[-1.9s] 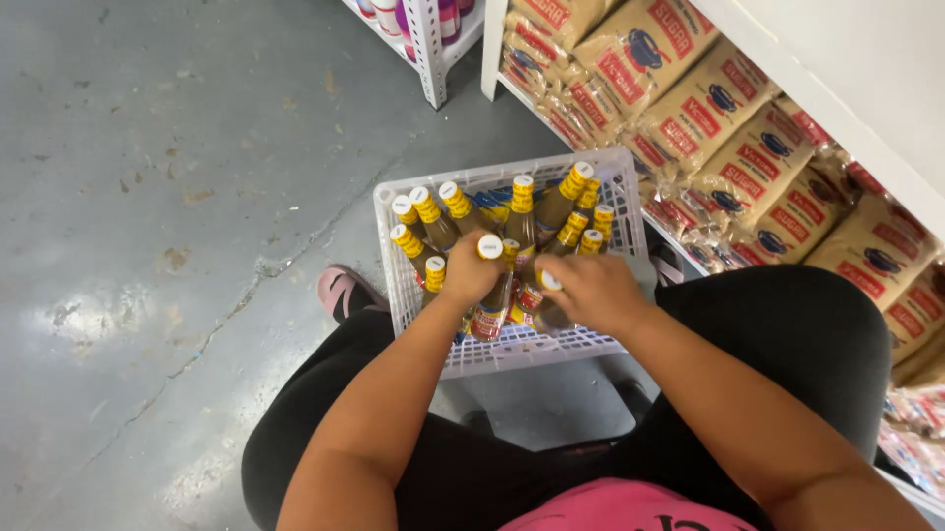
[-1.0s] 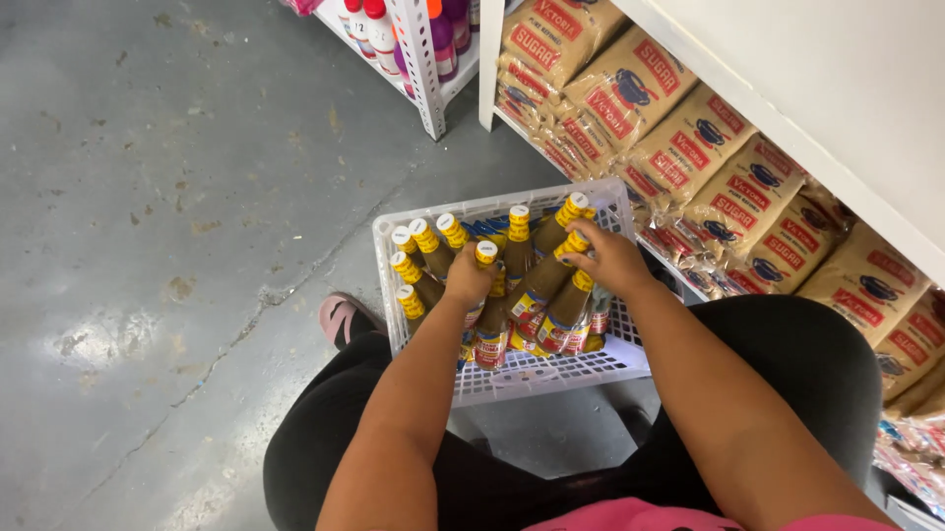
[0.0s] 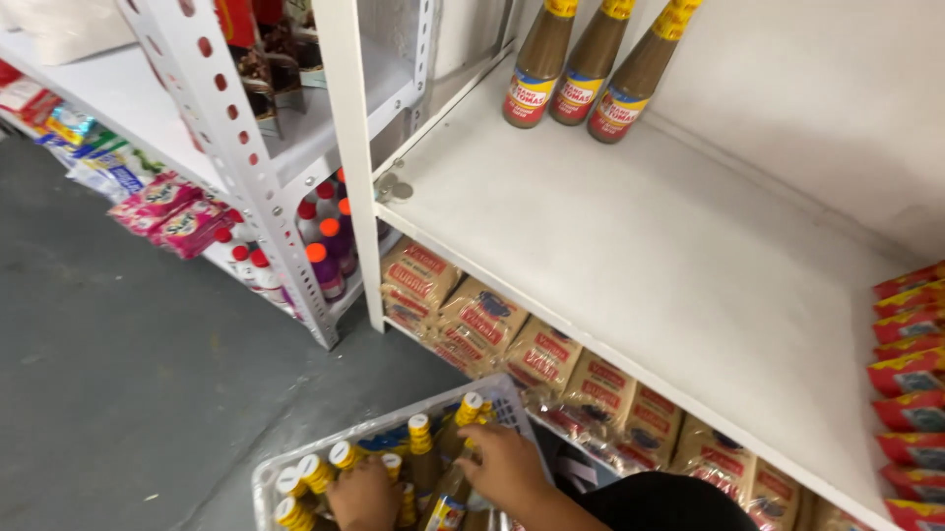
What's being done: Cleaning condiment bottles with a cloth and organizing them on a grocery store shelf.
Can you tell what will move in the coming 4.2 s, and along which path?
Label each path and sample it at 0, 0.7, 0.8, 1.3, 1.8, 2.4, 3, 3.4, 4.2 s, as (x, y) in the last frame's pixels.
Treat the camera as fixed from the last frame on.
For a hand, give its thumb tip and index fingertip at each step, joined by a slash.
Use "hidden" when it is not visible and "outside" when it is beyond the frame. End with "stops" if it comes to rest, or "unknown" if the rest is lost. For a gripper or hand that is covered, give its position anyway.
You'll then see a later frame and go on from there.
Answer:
grey-blue cloth: hidden (655, 79) (665, 85) (652, 91) (707, 204) (576, 509) outside outside (457, 516)
brown sauce bottle with yellow neck: (638, 77) (638, 77) (638, 77) (618, 103) (646, 206) outside outside outside outside
brown sauce bottle with yellow neck: (591, 62) (591, 62) (591, 62) (594, 78) (631, 151) (462, 529) outside stops
brown sauce bottle with yellow neck: (539, 62) (535, 41) (545, 55) (556, 74) (536, 174) outside outside outside outside
left hand: (390, 481)/(373, 469) (559, 101)/(537, 53) (569, 74)/(531, 27) (571, 86)/(561, 35) (545, 214)/(526, 135) outside/(374, 508) outside/(348, 523) outside/(341, 530) outside/(333, 527)
right hand: (465, 464)/(466, 431) (648, 18)/outside (637, 11)/outside (615, 43)/(636, 14) (654, 136)/(698, 119) (480, 526)/(508, 503) outside (375, 530)/(389, 501) (420, 465)/(438, 438)

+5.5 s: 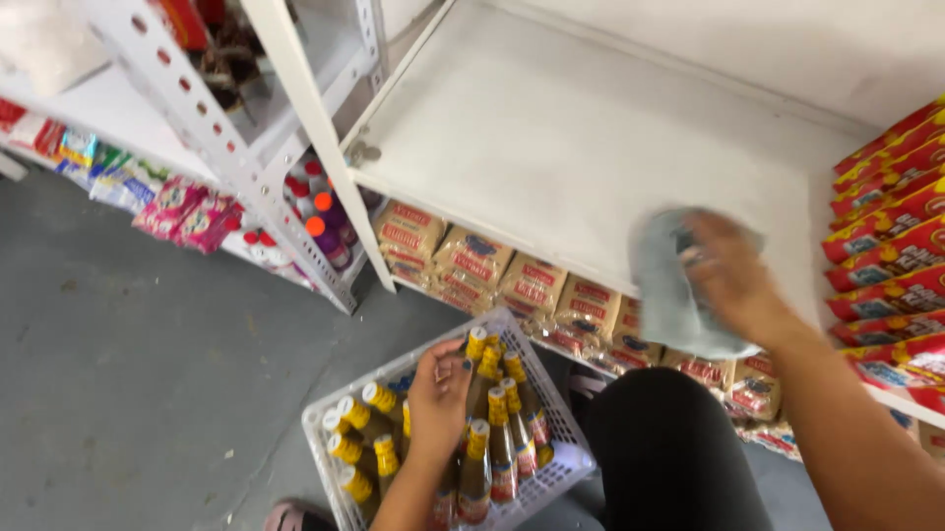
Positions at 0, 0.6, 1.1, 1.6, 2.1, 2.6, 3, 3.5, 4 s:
grey-blue cloth: (682, 283) (445, 120) (452, 78) (517, 63) (734, 146) (519, 159) (773, 237) (518, 222) (659, 275)
left hand: (465, 365)/(459, 346) (465, 135)/(426, 105) (466, 139)/(422, 113) (464, 140)/(421, 113) (463, 141)/(422, 116) (461, 145)/(419, 110) (460, 147)/(417, 114) (457, 148)/(418, 115) (454, 177)/(420, 135)
right hand: (694, 274)/(687, 233) (420, 168)/(401, 130) (431, 83)/(416, 66) (507, 63)/(505, 38) (686, 130)/(736, 121) (514, 202)/(500, 164) (744, 280)/(755, 245) (523, 246)/(509, 228) (702, 306)/(685, 292)

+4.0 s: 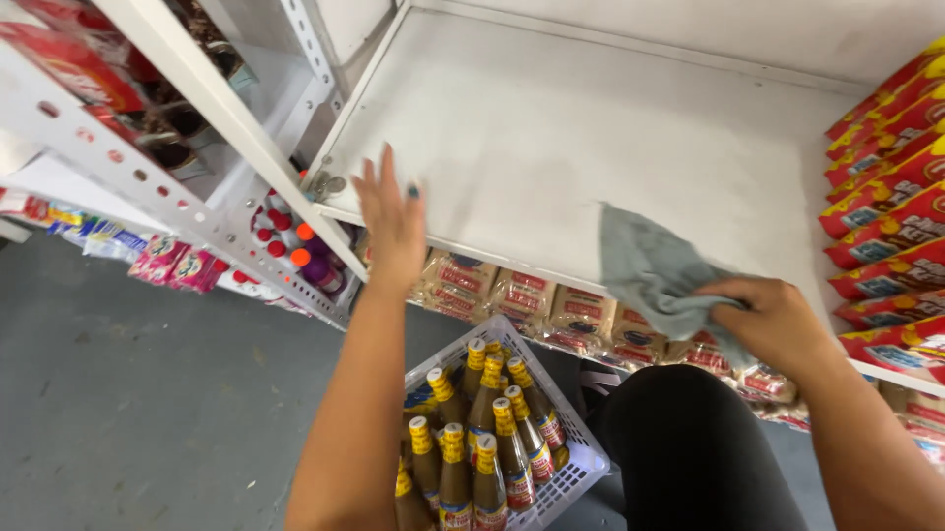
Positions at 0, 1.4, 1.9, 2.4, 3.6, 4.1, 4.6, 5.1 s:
grey-blue cloth: (664, 277) (472, 396) (473, 418) (486, 410) (458, 372) (479, 401) (465, 426) (475, 507)
brown sauce bottle with yellow neck: hidden (459, 469) (459, 469) (459, 469) (509, 403) (509, 405) (488, 423) (508, 442)
brown sauce bottle with yellow neck: hidden (418, 502) (403, 487) (403, 487) (403, 487) (403, 487) (403, 487) hidden
left hand: (436, 193)/(399, 152) (445, 477)/(429, 463) (478, 420)/(467, 399) (463, 405)/(449, 375) (502, 475)/(488, 400) (503, 492)/(468, 410) (498, 511)/(439, 449) outside/(479, 460)
right hand: (711, 310)/(693, 294) (462, 426)/(458, 399) (485, 442)/(481, 425) (501, 461)/(486, 442) (475, 363)/(465, 349) (485, 384)/(491, 329) (454, 439)/(483, 376) (477, 519)/(474, 415)

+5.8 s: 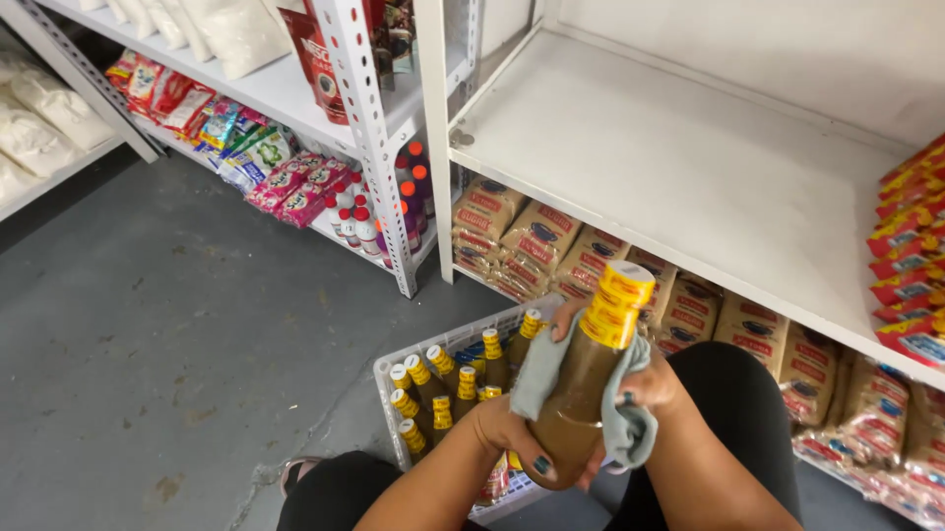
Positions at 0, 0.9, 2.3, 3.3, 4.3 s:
grey-blue cloth: (598, 391) (565, 362) (542, 314) (635, 335) (625, 318)
brown sauce bottle with yellow neck: (585, 383) (568, 319) (528, 374) (531, 297) (576, 344)
left hand: (546, 472)/(592, 450) (529, 368)/(518, 276) (589, 387)/(585, 373) (492, 231)/(494, 215) (622, 331)/(620, 302)
right hand: (619, 387)/(557, 327) (543, 358)/(562, 302) (576, 300)/(542, 310) (661, 343)/(610, 272) (621, 274)/(598, 264)

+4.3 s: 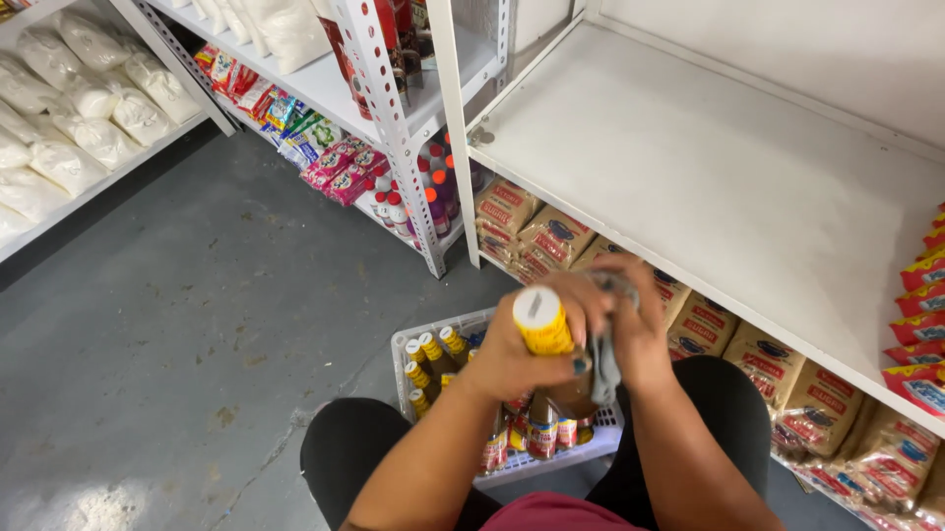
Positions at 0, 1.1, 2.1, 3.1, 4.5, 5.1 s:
grey-blue cloth: (608, 336) (522, 141) (562, 118) (570, 310) (560, 259) (566, 242)
brown sauce bottle with yellow neck: (558, 354) (601, 165) (599, 4) hidden hidden (569, 38)
brown sauce bottle with yellow neck: hidden hidden hidden (497, 381) (529, 296) (531, 280)
left hand: (573, 362)/(575, 333) (542, 145)/(500, 99) (579, 96)/(569, 45) (510, 337)/(505, 335) (537, 329)/(517, 274) (536, 310)/(511, 270)
right hand: (611, 291)/(591, 277) (568, 205)/(612, 155) (589, 44)/outside (580, 308)/(580, 293) (566, 224)/(580, 216) (540, 243)/(556, 229)

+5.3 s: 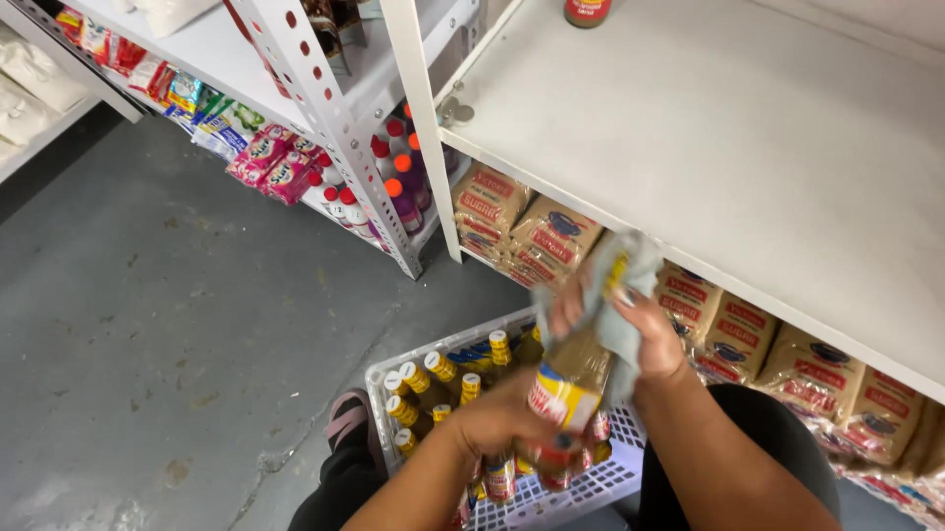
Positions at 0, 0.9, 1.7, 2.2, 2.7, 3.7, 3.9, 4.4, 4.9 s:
grey-blue cloth: (617, 302) (609, 284) (534, 346) (600, 334) (563, 364) (554, 360) (552, 359) (577, 418) (602, 229)
brown sauce bottle with yellow neck: (576, 369) (587, 391) (555, 355) (575, 317) (549, 306) (535, 371) (504, 362) (483, 324) (597, 104)
left hand: (566, 424)/(577, 378) (589, 458)/(576, 407) (549, 433)/(558, 391) (570, 375)/(556, 348) (481, 316)/(525, 312) (567, 368)/(539, 327) (547, 363)/(521, 324) (485, 296)/(464, 270) (578, 161)/(547, 87)
right hand: (614, 296)/(584, 279) (653, 257)/(627, 260) (573, 356)/(553, 331) (612, 302)/(604, 281) (537, 366)/(550, 296) (552, 326)/(535, 331) (536, 331)/(538, 344) (540, 384)/(543, 315) (574, 172)/(584, 110)

